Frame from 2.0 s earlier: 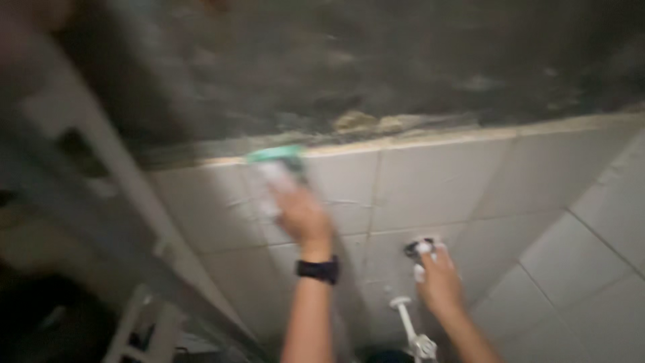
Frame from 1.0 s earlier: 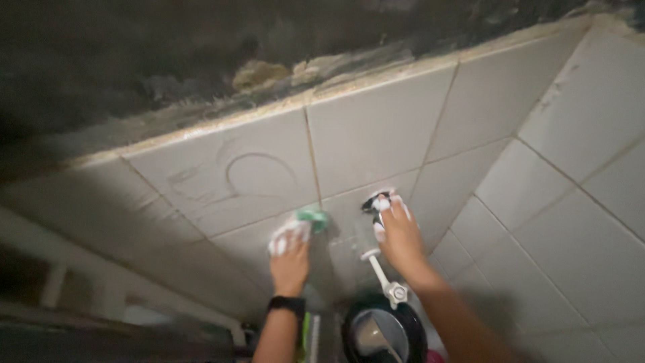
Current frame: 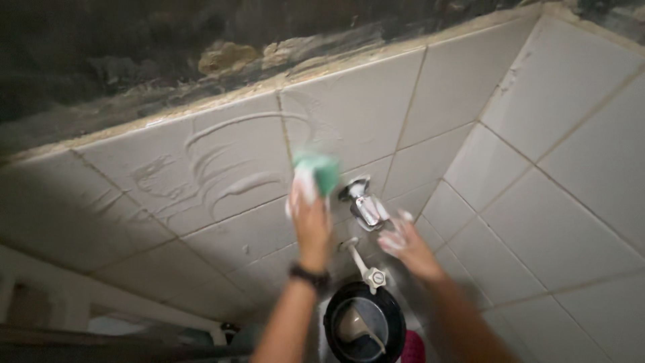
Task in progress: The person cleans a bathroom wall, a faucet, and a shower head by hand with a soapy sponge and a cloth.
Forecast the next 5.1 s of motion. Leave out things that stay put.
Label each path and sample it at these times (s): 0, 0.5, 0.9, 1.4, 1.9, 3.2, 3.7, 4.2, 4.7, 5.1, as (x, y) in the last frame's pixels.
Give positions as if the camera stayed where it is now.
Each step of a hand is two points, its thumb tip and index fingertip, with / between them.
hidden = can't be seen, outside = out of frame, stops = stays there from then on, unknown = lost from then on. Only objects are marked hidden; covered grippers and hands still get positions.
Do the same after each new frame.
green soapy sponge: (315, 174) (410, 254) (366, 190) (376, 203) (407, 238) (381, 192) (377, 193) (378, 203) (380, 201) (447, 243)
left hand: (325, 201)/(314, 179) (366, 248)/(352, 222) (370, 225)/(360, 197) (377, 227)/(358, 193) (384, 226)/(351, 183) (385, 224)/(361, 185) (384, 228)/(361, 198) (380, 229)/(360, 196) (382, 232)/(360, 199) (392, 217)/(381, 192)
right hand: (382, 240)/(397, 213) (431, 256)/(425, 251) (379, 213)/(380, 194) (389, 229)/(385, 210) (419, 250)/(415, 232) (391, 218)/(389, 203) (389, 221)/(387, 204) (388, 223)/(391, 202) (392, 226)/(393, 206) (454, 263)/(453, 245)

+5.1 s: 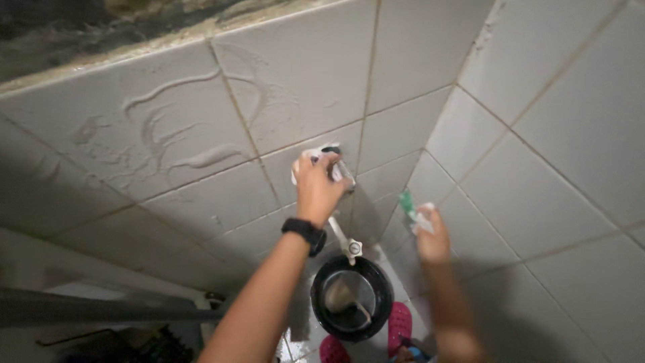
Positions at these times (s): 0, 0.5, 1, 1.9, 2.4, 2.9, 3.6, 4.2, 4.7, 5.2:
green soapy sponge: (411, 209) (395, 202) (344, 167) (348, 190) (326, 191) (311, 171) (333, 202) (376, 184) (340, 189) (328, 167)
left hand: (347, 182)/(335, 158) (342, 165)/(329, 151) (347, 202)/(323, 168) (338, 194)/(309, 167) (329, 194)/(308, 173) (329, 198)/(290, 182) (311, 220)/(277, 207) (333, 211)/(299, 178) (334, 204)/(306, 173) (336, 197)/(307, 170)
right hand: (418, 228)/(417, 210) (401, 225)/(401, 200) (357, 191)/(352, 179) (360, 209)/(349, 184) (334, 214)/(324, 196) (319, 201)/(314, 188) (330, 225)/(329, 211) (386, 213)/(375, 185) (351, 213)/(342, 184) (342, 186)/(334, 162)

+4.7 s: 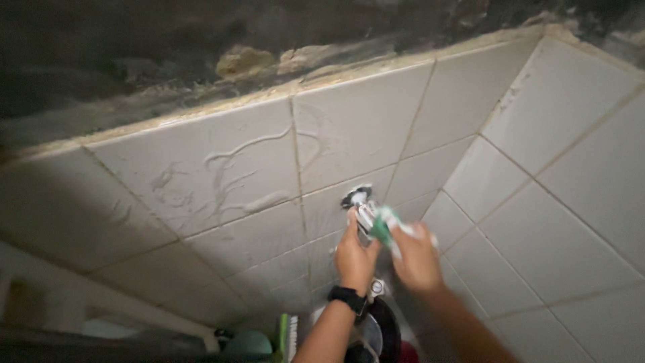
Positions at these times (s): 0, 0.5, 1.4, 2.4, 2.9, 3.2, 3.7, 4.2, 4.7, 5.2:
green soapy sponge: (387, 226) (374, 204) (385, 218) (385, 219) (375, 206) (396, 248) (383, 258) (384, 256) (380, 255) (374, 208)
left hand: (380, 240)/(354, 208) (381, 234)/(353, 206) (381, 239)/(356, 208) (381, 239)/(357, 208) (381, 237)/(356, 206) (378, 238)/(359, 201) (354, 243)/(374, 204) (355, 242)/(376, 206) (358, 245)/(379, 205) (367, 254)/(361, 221)
right hand: (396, 251)/(390, 222) (387, 223)/(380, 200) (392, 236)/(386, 210) (391, 240)/(386, 213) (385, 228)/(382, 204) (401, 265)/(401, 243) (388, 252)/(383, 233) (390, 259)/(377, 240) (393, 256)/(379, 240) (385, 231)/(378, 220)

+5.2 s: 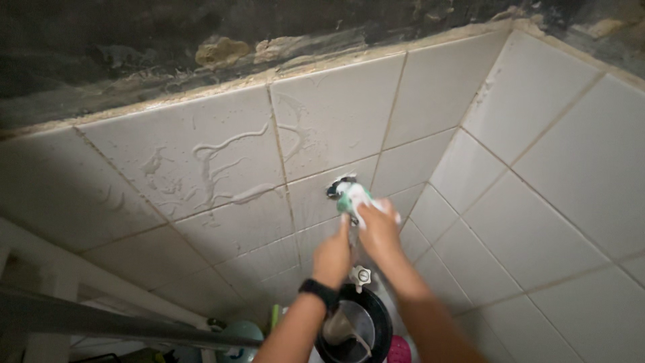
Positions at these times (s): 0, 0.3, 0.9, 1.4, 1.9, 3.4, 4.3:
green soapy sponge: (354, 201) (352, 202) (355, 213) (352, 213) (350, 204) (363, 213) (409, 242)
left hand: (349, 246)/(343, 214) (358, 235)/(328, 203) (360, 231)/(332, 209) (356, 226)/(330, 209) (357, 233)/(328, 208) (361, 234)/(330, 212) (357, 235)/(366, 204)
right hand: (364, 223)/(358, 212) (366, 220)/(360, 210) (361, 232)/(358, 224) (358, 234)/(355, 224) (359, 228)/(355, 214) (377, 233)/(366, 217) (419, 266)/(419, 250)

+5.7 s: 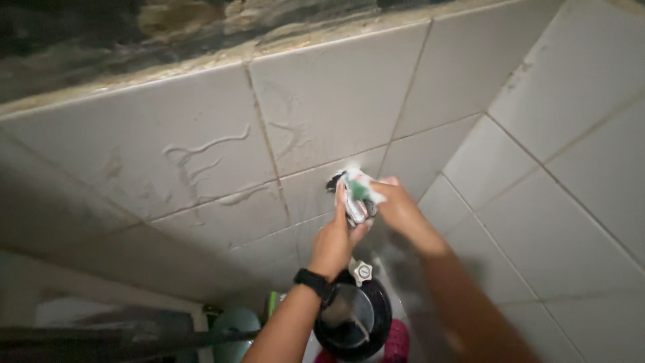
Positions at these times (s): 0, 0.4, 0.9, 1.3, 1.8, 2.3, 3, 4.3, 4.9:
green soapy sponge: (360, 189) (367, 212) (360, 246) (357, 250) (392, 262) (367, 233) (365, 244) (377, 202) (343, 214)
left hand: (367, 226)/(335, 183) (358, 232)/(333, 186) (320, 241)/(333, 205) (325, 242)/(346, 204) (336, 241)/(350, 205) (335, 237)/(357, 201) (344, 263)/(360, 232) (307, 291)/(297, 265) (313, 291)/(300, 262)
right hand: (379, 203)/(366, 185) (387, 237)/(376, 220) (366, 250)/(358, 236) (363, 248)/(351, 236) (401, 273)/(383, 251) (377, 218)/(364, 215) (375, 229)/(362, 223) (385, 217)/(380, 199) (359, 234)/(344, 220)

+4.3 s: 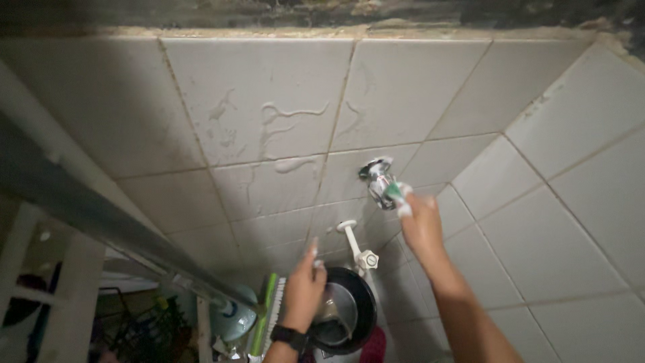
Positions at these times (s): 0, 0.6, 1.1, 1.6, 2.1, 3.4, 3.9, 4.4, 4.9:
green soapy sponge: (399, 196) (372, 198) (363, 178) (371, 188) (366, 186) (441, 212) (407, 217) (398, 232) (380, 235)
left hand: (321, 264)/(314, 239) (326, 265)/(319, 237) (332, 259)/(324, 231) (330, 260)/(325, 233) (325, 264)/(319, 237) (320, 253)/(312, 228) (393, 210)/(387, 179) (394, 220)/(390, 185) (382, 217)/(397, 193)
right hand: (404, 211)/(402, 194) (382, 219)/(372, 205) (373, 197)/(366, 188) (379, 206)/(371, 198) (372, 205)/(362, 195) (445, 231)/(438, 217) (410, 227)/(408, 215) (406, 214)/(395, 210) (390, 218)/(382, 215)

